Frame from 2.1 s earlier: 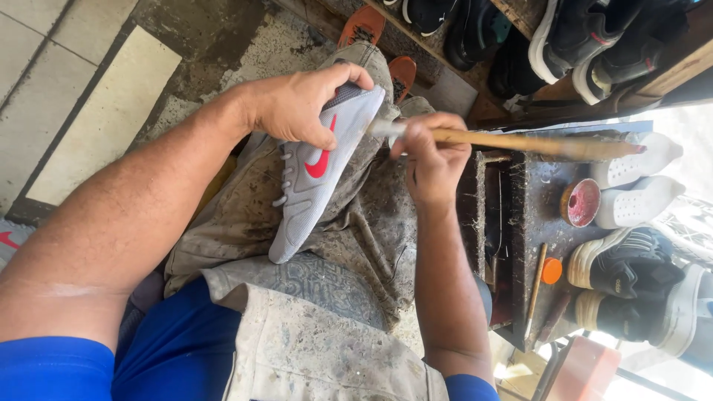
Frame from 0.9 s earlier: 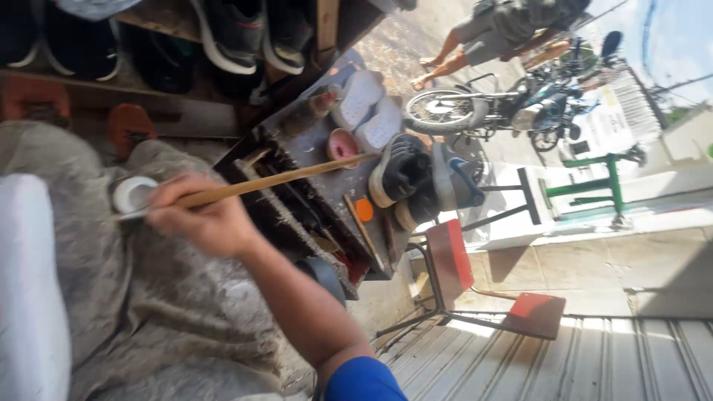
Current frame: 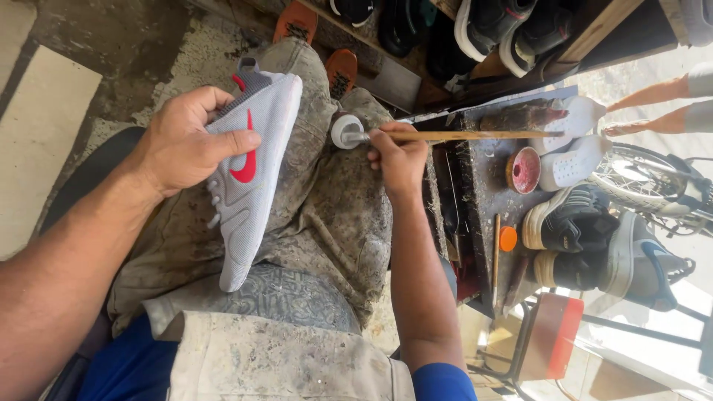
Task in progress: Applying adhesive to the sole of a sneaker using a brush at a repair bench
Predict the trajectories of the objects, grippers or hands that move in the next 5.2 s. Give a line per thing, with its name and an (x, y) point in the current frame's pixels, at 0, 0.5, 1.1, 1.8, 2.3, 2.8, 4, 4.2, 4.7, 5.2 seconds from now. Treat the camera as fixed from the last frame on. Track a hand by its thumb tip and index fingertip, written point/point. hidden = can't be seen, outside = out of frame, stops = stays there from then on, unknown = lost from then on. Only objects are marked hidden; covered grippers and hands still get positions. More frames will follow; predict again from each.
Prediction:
long wooden-handled brush: (455, 136) (403, 212) (410, 177) (424, 167) (433, 164) (454, 115) (446, 146) (434, 195) (384, 220) (389, 207)
left hand: (256, 141)/(245, 125) (264, 140)/(255, 119) (261, 144)/(252, 123) (266, 146)/(260, 123) (267, 148)/(263, 123) (267, 148)/(266, 123) (240, 153)/(208, 135) (242, 142)/(211, 120) (247, 160)/(215, 138) (244, 183)/(217, 169)
right hand: (372, 134)/(377, 133) (329, 221)/(340, 212) (325, 180)/(342, 171) (326, 156)/(346, 155) (319, 146)/(336, 152) (336, 114)/(354, 116) (388, 138)/(396, 138) (403, 169)/(406, 173) (314, 229)/(325, 220) (315, 207)/(327, 202)

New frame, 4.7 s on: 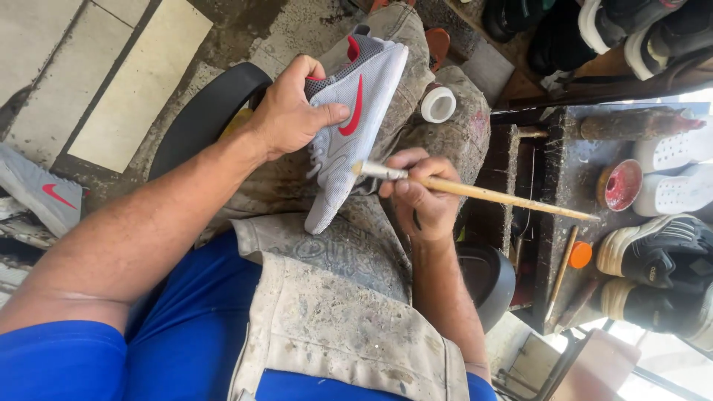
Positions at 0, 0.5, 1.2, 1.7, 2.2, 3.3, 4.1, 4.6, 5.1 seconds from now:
grey sneaker with red swoosh: (351, 128) (344, 124) (354, 129) (355, 132) (359, 127) (355, 128) (353, 130) (335, 99) (378, 74)
long wooden-handled brush: (474, 193) (478, 182) (530, 165) (545, 146) (519, 233) (593, 85) (585, 165) (540, 135) (533, 212)
left hand: (344, 110)/(320, 84) (345, 128)/(315, 115) (368, 136)/(341, 115) (361, 140)/(332, 117) (362, 137)/(335, 115) (363, 142)/(334, 116) (356, 149)/(342, 126) (336, 96)/(327, 93) (374, 71)/(363, 72)
right hand: (399, 187)/(412, 181) (401, 168)/(414, 166) (422, 132)/(436, 139) (417, 144)/(435, 143) (382, 231)/(388, 234) (427, 93)/(443, 95) (469, 128)/(480, 121) (481, 119)/(484, 122) (432, 193)/(455, 190)

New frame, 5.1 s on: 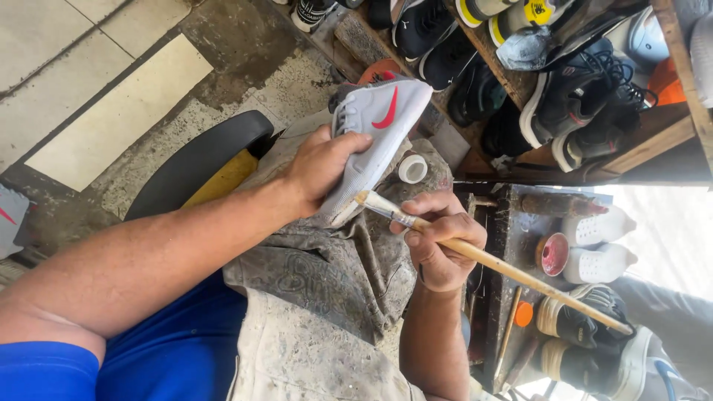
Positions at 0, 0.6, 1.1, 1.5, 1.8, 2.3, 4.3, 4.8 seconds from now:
grey sneaker with red swoosh: (373, 139) (376, 148) (371, 143) (380, 153) (380, 153) (371, 142) hidden hidden
long wooden-handled brush: (490, 262) (509, 255) (496, 300) (525, 220) (534, 220) (503, 235) (467, 195) (483, 196)
left hand: (373, 137)/(359, 136) (386, 153)/(368, 140) (385, 150)/(364, 134) (383, 165)/(367, 135) (380, 166)/(367, 130) (371, 156)/(350, 128) unknown
right hand: (411, 240)/(431, 239) (428, 211)/(442, 216) (391, 245)/(397, 257) (458, 189)/(467, 189) (465, 187)/(468, 195) (413, 213)/(420, 222) (399, 167)/(413, 164) (418, 168)/(426, 162)

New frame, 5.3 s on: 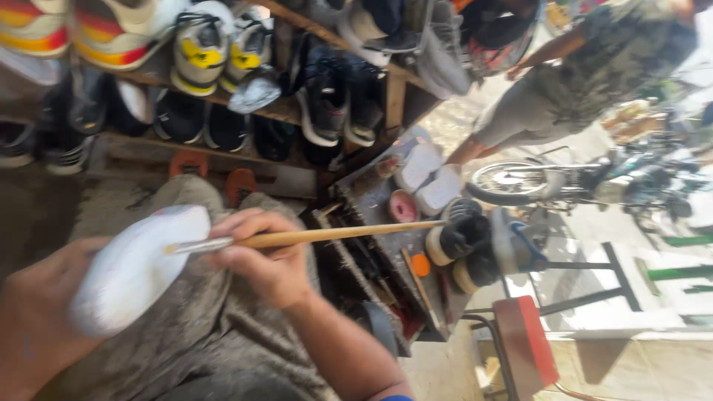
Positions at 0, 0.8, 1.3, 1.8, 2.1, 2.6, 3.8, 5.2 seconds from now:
grey sneaker with red swoosh: (136, 267) (150, 256) (155, 268) (157, 274) (171, 279) (162, 269) (173, 251) (157, 289)
long wooden-handled brush: (306, 236) (328, 266) (323, 257) (311, 232) (297, 242) (292, 240) (354, 296) (312, 226)
left hand: (119, 295)/(123, 254) (146, 262)/(151, 264) (151, 273)/(155, 280) (156, 289)/(165, 283) (150, 307)/(160, 291) (162, 283)/(154, 259) (173, 253)/(174, 253) (159, 340)/(151, 351)
right hand: (218, 257)/(233, 240) (236, 286)/(252, 278) (232, 277)/(243, 283) (234, 257)/(242, 253) (224, 299)/(236, 282) (221, 267)/(229, 253) (253, 289)/(269, 287) (228, 247)/(240, 243)

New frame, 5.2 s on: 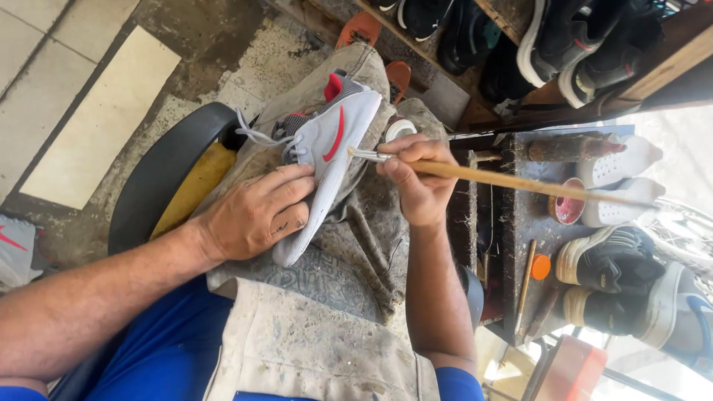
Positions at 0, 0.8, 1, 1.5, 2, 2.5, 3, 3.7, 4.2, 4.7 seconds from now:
grey sneaker with red swoosh: (325, 162) (303, 169) (295, 173) (311, 167) (370, 185) (376, 194) (306, 249) (318, 206) (402, 170) (469, 141)
long wooden-handled brush: (496, 178) (500, 147) (479, 210) (530, 247) (514, 314) (668, 344) (646, 239) (534, 227) (523, 194) (522, 193)
left hand: (311, 212)/(298, 215) (311, 211)/(296, 209) (315, 200)/(301, 205) (335, 166)/(352, 161) (366, 157)/(392, 134) (359, 167)/(391, 135) (332, 187)/(367, 170) (316, 160)/(345, 145) unknown
right hand: (395, 151)/(407, 154) (383, 167)/(402, 160) (356, 228)/(372, 225) (423, 231)/(453, 225) (435, 252)/(459, 264) (495, 252)/(520, 268) (462, 174)/(489, 186) (366, 228)/(365, 229) (515, 256)/(520, 252) (530, 232)/(547, 226)

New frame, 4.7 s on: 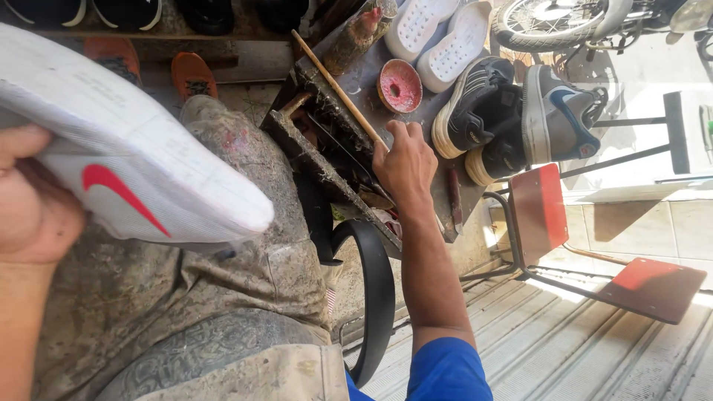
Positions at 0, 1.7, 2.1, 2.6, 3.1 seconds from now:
grey sneaker with red swoosh: (128, 156) outside outside outside (479, 17)
small white-rimmed adhesive jar: (176, 156) (176, 156) (176, 156) (190, 167) (295, 142)
left hand: (66, 120)/(56, 57) (170, 166)/(154, 103) (182, 215)/(184, 137) (180, 186)/(189, 150) (295, 175)/(299, 127)
right hand: (378, 145)/(389, 127) (468, 10)/outside (467, 7)/outside (438, 171)/(424, 157) (413, 165)/(417, 146)

